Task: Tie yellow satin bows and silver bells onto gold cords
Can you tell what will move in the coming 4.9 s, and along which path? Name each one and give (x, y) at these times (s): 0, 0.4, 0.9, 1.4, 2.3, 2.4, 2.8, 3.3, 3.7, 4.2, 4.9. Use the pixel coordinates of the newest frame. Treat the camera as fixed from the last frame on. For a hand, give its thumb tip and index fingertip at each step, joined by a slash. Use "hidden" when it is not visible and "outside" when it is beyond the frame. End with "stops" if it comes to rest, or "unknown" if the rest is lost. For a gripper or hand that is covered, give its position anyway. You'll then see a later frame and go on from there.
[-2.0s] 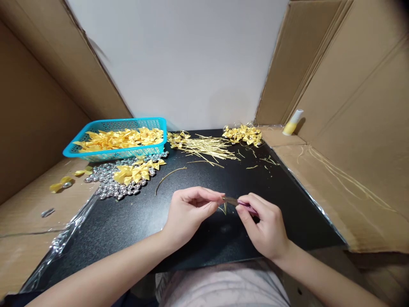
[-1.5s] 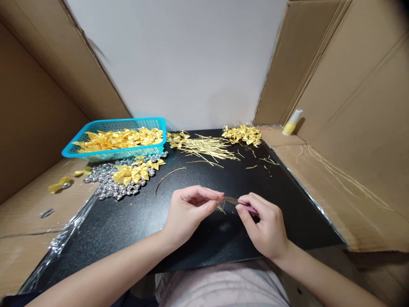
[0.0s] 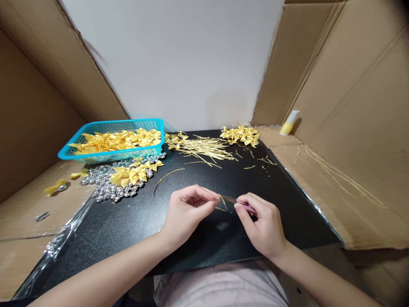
pink thread snips: (240, 204) (241, 205) (240, 205) (241, 204) (240, 204) (240, 205) (245, 200) (242, 202) (243, 202) (244, 200) (244, 187)
right hand: (237, 205)/(237, 210) (238, 206)/(236, 208) (237, 206)/(235, 209) (238, 205)/(237, 211) (237, 207)/(235, 207) (237, 206)/(235, 207) (241, 203)/(240, 206) (221, 206)/(218, 203) (225, 203)/(224, 207) (228, 203)/(229, 205) (228, 196)/(231, 199)

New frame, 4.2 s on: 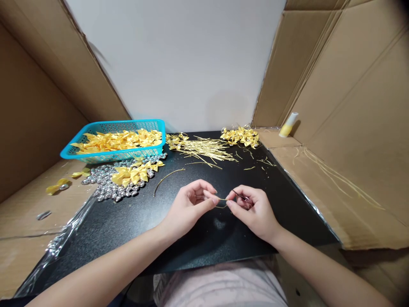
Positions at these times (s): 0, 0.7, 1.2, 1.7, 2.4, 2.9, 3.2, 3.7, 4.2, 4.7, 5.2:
pink thread snips: (244, 200) (244, 188) (244, 188) (241, 191) (234, 210) (235, 203) (236, 206) (238, 222) (237, 220) (236, 219) (240, 172)
yellow bow with bell on gold cord: (221, 203) (219, 200) (192, 210) (226, 203) (216, 206) (220, 224) (218, 226) (218, 223) (216, 230) (216, 230) (199, 204)
left hand: (221, 199)/(214, 196) (217, 203)/(215, 208) (152, 197)/(145, 202) (52, 203)/(47, 207) (173, 210)/(172, 202) (218, 221)/(219, 215) (213, 218)/(213, 221) (209, 218)/(209, 220) (212, 217)/(211, 220) (212, 218)/(211, 221) (198, 199)/(198, 203)
right hand: (228, 202)/(229, 204) (228, 196)/(231, 199) (230, 197)/(233, 200) (228, 202)/(232, 205) (222, 213)/(223, 214) (218, 211)/(221, 218) (222, 214)/(217, 218) (231, 221)/(236, 236) (234, 224)/(236, 223) (236, 221)/(237, 217) (241, 174)/(239, 173)

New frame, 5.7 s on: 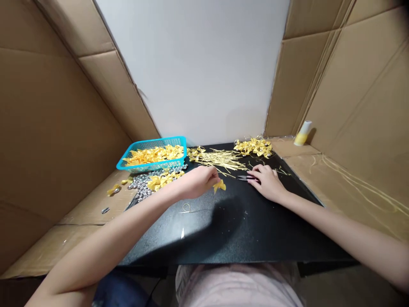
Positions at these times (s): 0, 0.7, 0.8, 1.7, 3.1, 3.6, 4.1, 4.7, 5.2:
yellow bow with bell on gold cord: (219, 185) (264, 141) (273, 142) (202, 220) (207, 172) (222, 188) (233, 216) (234, 217) (235, 220)
left hand: (219, 180)/(216, 186) (197, 176)/(190, 183) (189, 181)/(181, 188) (220, 114)/(215, 129) (209, 126)/(205, 133) (228, 189)/(224, 185) (232, 220)/(226, 223) (231, 238)/(232, 222) (233, 242)/(234, 222)
right hand: (247, 179)/(245, 175) (252, 146)/(251, 147) (259, 145)/(259, 147) (213, 215)/(211, 205) (216, 140)/(217, 148) (209, 141)/(209, 144) (218, 136)/(218, 138) (223, 174)/(223, 175) (237, 220)/(237, 220)

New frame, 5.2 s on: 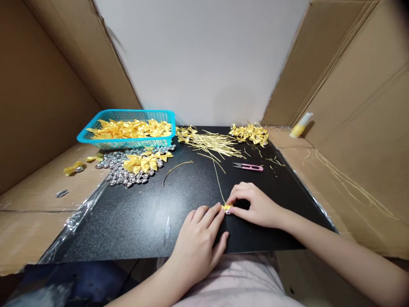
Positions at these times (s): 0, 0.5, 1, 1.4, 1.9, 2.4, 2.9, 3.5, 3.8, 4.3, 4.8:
yellow bow with bell on gold cord: (227, 209) (228, 211) (223, 208) (224, 209) (227, 212) (228, 215) (228, 218) (229, 217) stops
left hand: (224, 232)/(226, 211) (223, 211)/(224, 213) (227, 208)/(230, 208) (228, 210)/(228, 216) (230, 212)/(227, 217) (230, 209)/(224, 222) (229, 210)/(227, 224) (229, 211)/(231, 216) (228, 209)/(230, 213) (230, 210)/(232, 213) (228, 210)/(229, 207)
right hand: (229, 209)/(229, 210) (228, 205)/(228, 210) (231, 203)/(228, 205) (227, 203)/(230, 208) (234, 207)/(234, 212) (233, 211)/(234, 212) (237, 217)/(240, 218) (240, 217)/(239, 222) (249, 211)/(244, 216) (235, 209)/(236, 213) (236, 210)/(235, 212)

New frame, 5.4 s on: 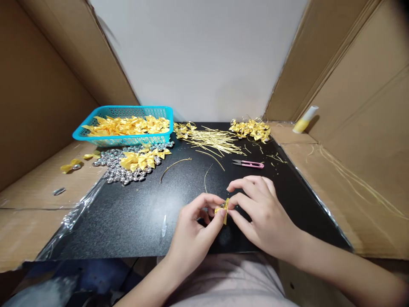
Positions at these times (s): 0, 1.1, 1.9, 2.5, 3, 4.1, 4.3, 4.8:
yellow bow with bell on gold cord: (224, 211) (222, 211) (216, 162) (219, 168) (214, 170) (214, 166) (213, 163) (212, 162)
left hand: (225, 210)/(224, 209) (221, 208)/(221, 208) (215, 152)/(213, 155) (217, 170)/(219, 171) (215, 169)/(216, 172) (215, 167)/(212, 168) stops
right hand: (232, 207)/(231, 211) (231, 208)/(229, 211) (219, 159)/(220, 164) (214, 171)/(218, 176) (214, 173)/(215, 182) (216, 164)/(218, 169) (216, 162)/(217, 167) (212, 162)/(218, 168)

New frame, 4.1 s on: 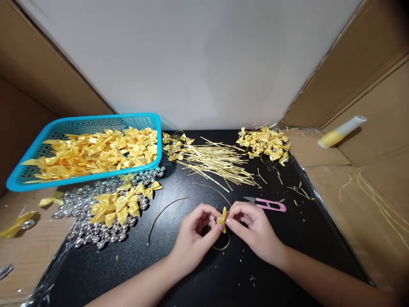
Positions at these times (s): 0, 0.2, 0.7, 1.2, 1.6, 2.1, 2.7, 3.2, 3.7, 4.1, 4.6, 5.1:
yellow bow with bell on gold cord: (222, 218) (221, 215) (219, 218) (219, 219) (225, 168) hidden (238, 79) (233, 58) (231, 57) hidden (231, 78) (232, 87)
left hand: (224, 223)/(219, 220) (222, 221)/(218, 219) (223, 223)/(216, 221) (222, 222)/(216, 221) (229, 177)/(220, 175) (257, 79)/(227, 79) (246, 95)/(226, 93) (238, 82)/(219, 83) (234, 80)/(218, 81) (223, 80)/(209, 82) (238, 82)/(218, 83) (240, 93)/(222, 87)
right hand: (225, 219)/(227, 224) (225, 219)/(226, 221) (221, 230)/(228, 227) (230, 241)/(239, 232) (241, 200)/(264, 188) unknown

